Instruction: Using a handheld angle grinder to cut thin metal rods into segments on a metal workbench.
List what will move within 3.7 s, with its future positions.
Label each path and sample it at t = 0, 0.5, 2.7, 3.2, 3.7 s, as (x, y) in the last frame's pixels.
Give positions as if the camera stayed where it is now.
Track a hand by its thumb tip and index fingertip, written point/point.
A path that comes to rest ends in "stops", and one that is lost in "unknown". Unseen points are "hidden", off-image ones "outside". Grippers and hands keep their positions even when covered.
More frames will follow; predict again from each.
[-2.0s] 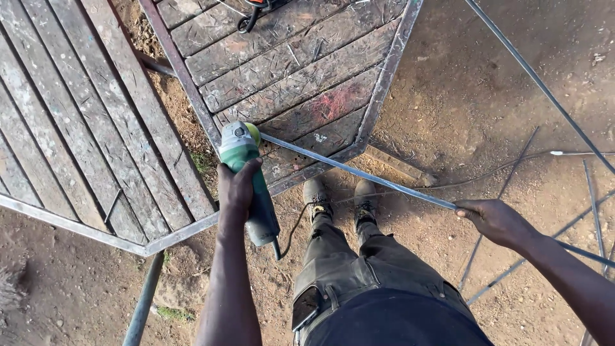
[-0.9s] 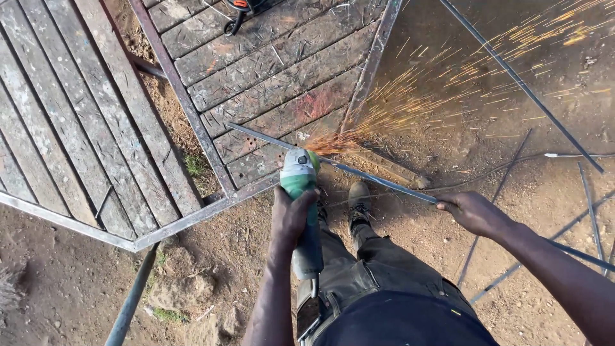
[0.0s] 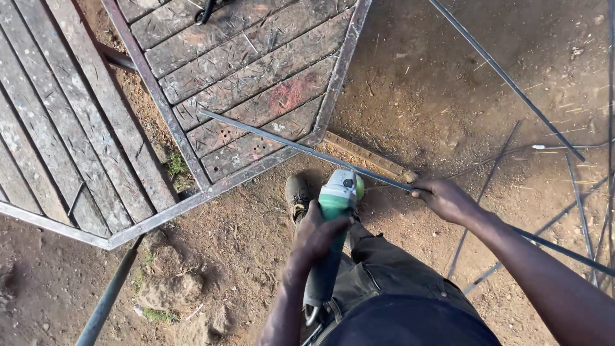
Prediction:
green angle grinder with yellow-green disc: (332, 234) (300, 201) hidden hidden (268, 211)
long thin metal rod: (504, 77) (504, 77) (435, 25) (456, 29) (501, 52)
left hand: (352, 220)/(327, 209) (322, 187)/(294, 185) unknown
right hand: (417, 195)/(408, 192) (415, 197)/(405, 192) (472, 62)/(475, 56) (508, 64)/(501, 64) outside/(612, 148)

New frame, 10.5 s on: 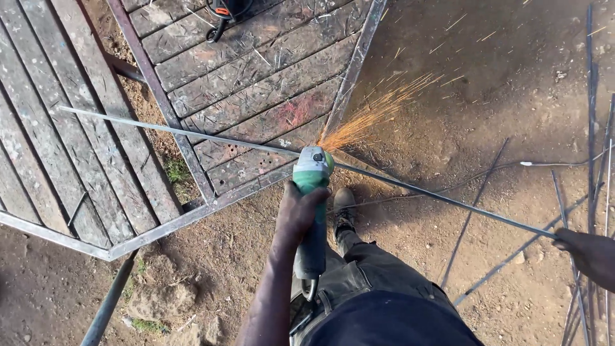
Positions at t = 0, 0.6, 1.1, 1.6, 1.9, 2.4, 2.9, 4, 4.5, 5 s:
green angle grinder with yellow-green disc: (311, 210) (239, 205) (221, 191) (274, 202) (326, 220) (284, 211) (213, 177) (278, 208) (278, 217) (257, 219)
long thin metal rod: hidden (337, 171) (306, 162) (304, 164) (317, 170) (293, 163) (275, 153) (275, 151) (245, 131) (219, 119)
left hand: (331, 191)/(306, 189) (249, 186)/(237, 187) (228, 168)/(215, 173) (285, 183)/(268, 184) (342, 204)/(315, 200) (303, 193)/(278, 192) (229, 155)/(209, 160) (295, 189)/(271, 188) (292, 198)/(270, 198) (267, 199)/(253, 196)

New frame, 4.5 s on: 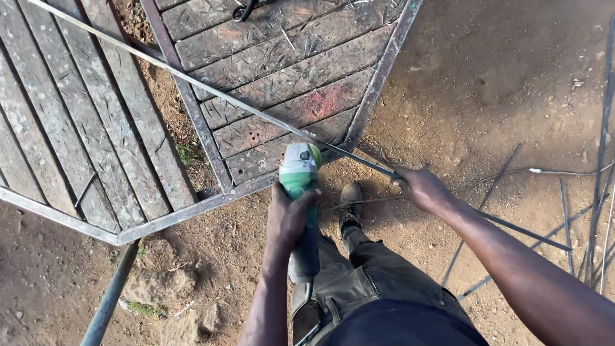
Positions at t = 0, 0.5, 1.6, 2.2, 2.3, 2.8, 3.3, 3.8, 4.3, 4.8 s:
green angle grinder with yellow-green disc: (302, 210) (279, 210) (268, 167) (354, 210) (364, 218) (290, 176) (255, 160) (349, 223) (261, 253) (193, 263)
long thin metal rod: (264, 116) (236, 102) (237, 108) (247, 111) (246, 111) (245, 108) (236, 104) (236, 103) (267, 113) (294, 123)
left hand: (319, 191)/(292, 189) (292, 191)/(274, 186) (282, 145)/(260, 149) (375, 195)/(345, 191) (388, 203)/(357, 198) (312, 158)/(281, 158) (281, 137)/(254, 141) (374, 209)/(343, 197) (280, 236)/(261, 225) (207, 242)/(192, 230)
right hand: (399, 187)/(392, 186) (456, 200)/(461, 172) (449, 210)/(442, 199) (450, 209)/(442, 211) (450, 208)/(443, 211) (448, 211)/(439, 207) (450, 213)/(440, 203) (447, 211)/(438, 208) (512, 226)/(513, 216) (364, 152)/(349, 161)

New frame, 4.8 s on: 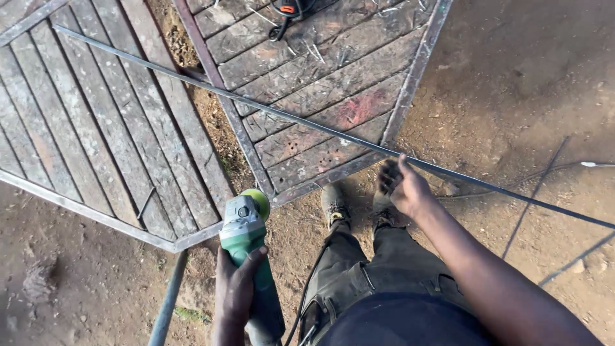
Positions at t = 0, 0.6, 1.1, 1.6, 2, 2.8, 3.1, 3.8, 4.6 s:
green angle grinder with yellow-green disc: (251, 267) (224, 243) (233, 228) (240, 219) (249, 224) (264, 140) (270, 144) (318, 169) (382, 208)
long thin metal rod: (332, 133) (440, 92) (439, 117) (438, 139) (437, 155) (455, 182) (453, 187) stops
left hand: (263, 248)/(246, 237) (232, 225)/(218, 220) (241, 214)/(227, 207) (252, 210)/(236, 202) (260, 212)/(245, 215) (275, 118)/(259, 123) (284, 122)/(264, 127) (332, 149)/(312, 153) (404, 196)/(372, 188)
right hand: (403, 157)/(388, 166) (563, 139)/(549, 133) unknown

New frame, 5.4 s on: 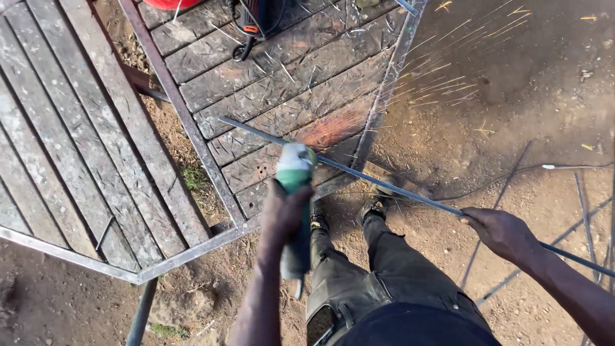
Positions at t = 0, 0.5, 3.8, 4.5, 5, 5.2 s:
green angle grinder with yellow-green disc: (295, 210) (359, 239) (231, 277) (268, 294) (264, 308) (260, 312)
thin metal rod: (406, 6) (406, 6) (277, 129) (363, 196) (336, 197) (316, 221)
left hand: (311, 192)/(288, 190) (381, 230)/(353, 217) (250, 284)/(228, 277) (280, 281)/(258, 280) (276, 292)/(253, 288) (272, 303)/(254, 306)
right hand: (465, 220)/(459, 213) (467, 219)/(461, 214) (527, 293)/(522, 290) (563, 302)/(572, 304) (393, 210)/(389, 197) (384, 230)/(384, 222)

